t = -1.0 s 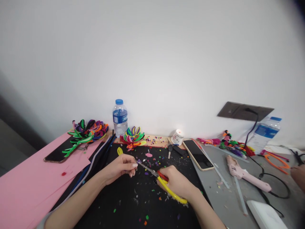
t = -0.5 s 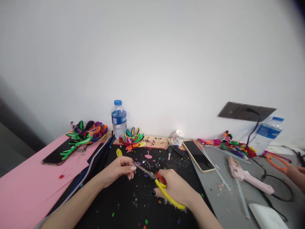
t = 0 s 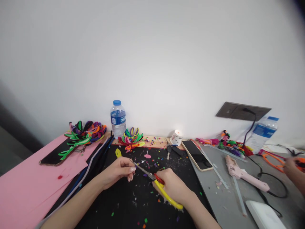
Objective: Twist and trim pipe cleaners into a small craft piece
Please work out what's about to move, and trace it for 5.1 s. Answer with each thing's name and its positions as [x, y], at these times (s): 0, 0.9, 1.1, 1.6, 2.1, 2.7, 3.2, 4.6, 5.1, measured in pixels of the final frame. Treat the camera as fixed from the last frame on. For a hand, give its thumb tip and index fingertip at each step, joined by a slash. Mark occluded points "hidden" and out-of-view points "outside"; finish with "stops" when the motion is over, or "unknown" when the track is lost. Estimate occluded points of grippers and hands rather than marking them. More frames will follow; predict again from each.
red and yellow scissors: [157, 182] [169, 161] stops
purple pipe cleaner petal: [135, 165] [143, 181] [144, 174] [142, 171] [141, 170] [139, 162] [147, 157] [131, 152] [131, 152]
bunch of black, blue and lilac pipe cleaners: [86, 173] [86, 173] [86, 173] [86, 173] [86, 173] [86, 173] [86, 173] [85, 164] [86, 159]
left hand: [136, 169]/[134, 172] [149, 183]/[148, 192] [147, 174]/[147, 181] [142, 168]/[139, 184] [141, 169]/[137, 183] [130, 156]/[123, 168] [114, 141]/[110, 149] [99, 152]/[101, 151] [101, 149]/[104, 153]
right hand: [157, 183]/[163, 188] [152, 181]/[151, 186] [153, 177]/[155, 185] [152, 175]/[158, 186] [153, 173]/[159, 182] [152, 168]/[156, 178] [159, 161]/[162, 169] [148, 159]/[147, 167] [145, 156]/[145, 162]

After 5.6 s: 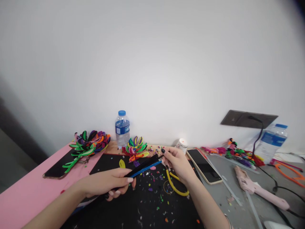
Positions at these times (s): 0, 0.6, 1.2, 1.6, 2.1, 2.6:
bunch of black, blue and lilac pipe cleaners: [119, 183] [137, 178] [139, 177] [143, 178] [152, 161] [156, 157]
left hand: [134, 180]/[134, 186] [147, 173]/[149, 176] [149, 171]/[152, 175] [152, 172]/[153, 176] [150, 163]/[154, 154] [150, 159]/[156, 158]
right hand: [163, 149]/[163, 156] [166, 150]/[171, 158] [174, 142]/[164, 142] [167, 147]/[157, 150] [160, 153]/[156, 155] [159, 153]/[158, 155]

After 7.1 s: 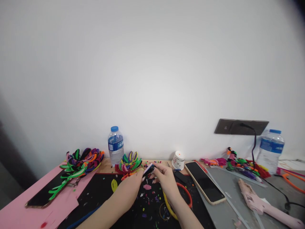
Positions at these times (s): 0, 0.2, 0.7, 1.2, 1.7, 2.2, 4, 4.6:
bunch of black, blue and lilac pipe cleaners: [145, 173] [145, 172] [143, 177] [145, 182] [136, 194] [134, 196] [134, 169] [128, 175]
left hand: [139, 182]/[146, 175] [142, 180]/[148, 172] [141, 186]/[150, 176] [149, 187]/[149, 193] [147, 185]/[146, 196] [123, 211]/[111, 228] [132, 149]/[127, 154] [132, 149]/[130, 150]
right hand: [152, 168]/[149, 164] [151, 168]/[150, 165] [151, 169]/[150, 173] [161, 160]/[161, 165] [164, 158]/[163, 163] [170, 156]/[168, 160] [144, 175]/[141, 179] [144, 175]/[146, 187]

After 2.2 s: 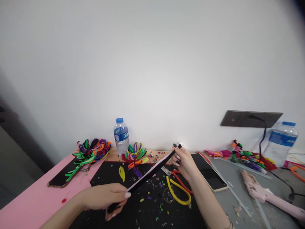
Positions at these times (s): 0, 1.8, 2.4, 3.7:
bunch of black, blue and lilac pipe cleaners: [141, 181] [140, 158] [135, 163] [157, 163]
left hand: [131, 193]/[121, 207] [137, 140]/[133, 144] [137, 139]/[136, 140] [157, 152]/[161, 161]
right hand: [174, 146]/[173, 150] [150, 163]/[147, 166] [150, 163]/[152, 174] [157, 168]/[156, 184]

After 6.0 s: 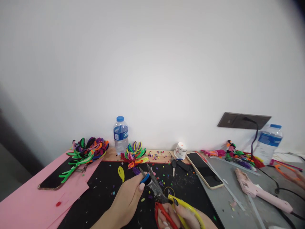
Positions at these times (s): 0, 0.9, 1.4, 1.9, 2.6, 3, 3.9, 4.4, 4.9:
red and yellow scissors: [163, 200] [163, 202] [179, 171] [177, 170] stops
bunch of black, blue and lilac pipe cleaners: [144, 180] [143, 185] [133, 169] [134, 182] [126, 184] [125, 184] [122, 190] stops
left hand: [145, 181]/[153, 175] [142, 181]/[147, 183] [135, 171]/[135, 163] [133, 186]/[134, 183] [127, 182]/[129, 184] [127, 184]/[129, 185] [121, 179]/[128, 184] [126, 186]/[126, 187] [128, 181]/[127, 184]
right hand: [177, 203]/[166, 222] [162, 208]/[167, 213] [178, 177]/[180, 177] [182, 175]/[181, 169] [178, 172]/[176, 169] [177, 174]/[175, 171] [177, 175]/[174, 174] [177, 175]/[174, 176] [175, 177]/[172, 177]

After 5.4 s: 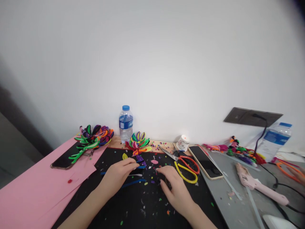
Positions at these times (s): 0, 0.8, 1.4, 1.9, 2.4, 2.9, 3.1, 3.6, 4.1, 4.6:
bunch of black, blue and lilac pipe cleaners: [131, 172] [122, 177] stops
blue pipe cleaner piece: [133, 183] [156, 187] [179, 181] [175, 168] stops
black pipe cleaner piece: hidden [153, 182] [141, 190] [151, 185] [153, 183] [155, 190] [155, 192] [155, 196] [156, 198] [157, 191]
left hand: [133, 168]/[140, 167] [150, 188]/[160, 188] [145, 173]/[143, 173] [146, 172]/[146, 174] [153, 179]/[149, 188] [156, 195]/[149, 209] [155, 197]/[146, 211] [156, 204]/[151, 219] [156, 205]/[153, 219] [157, 199]/[150, 205]
right hand: [165, 180]/[158, 171] [161, 178]/[164, 179] [191, 158]/[192, 158] [156, 197]/[154, 183] [159, 179]/[159, 183] [157, 182]/[161, 191] [156, 185]/[160, 194] [154, 190]/[158, 194] [154, 187]/[157, 191] [160, 179]/[164, 186]

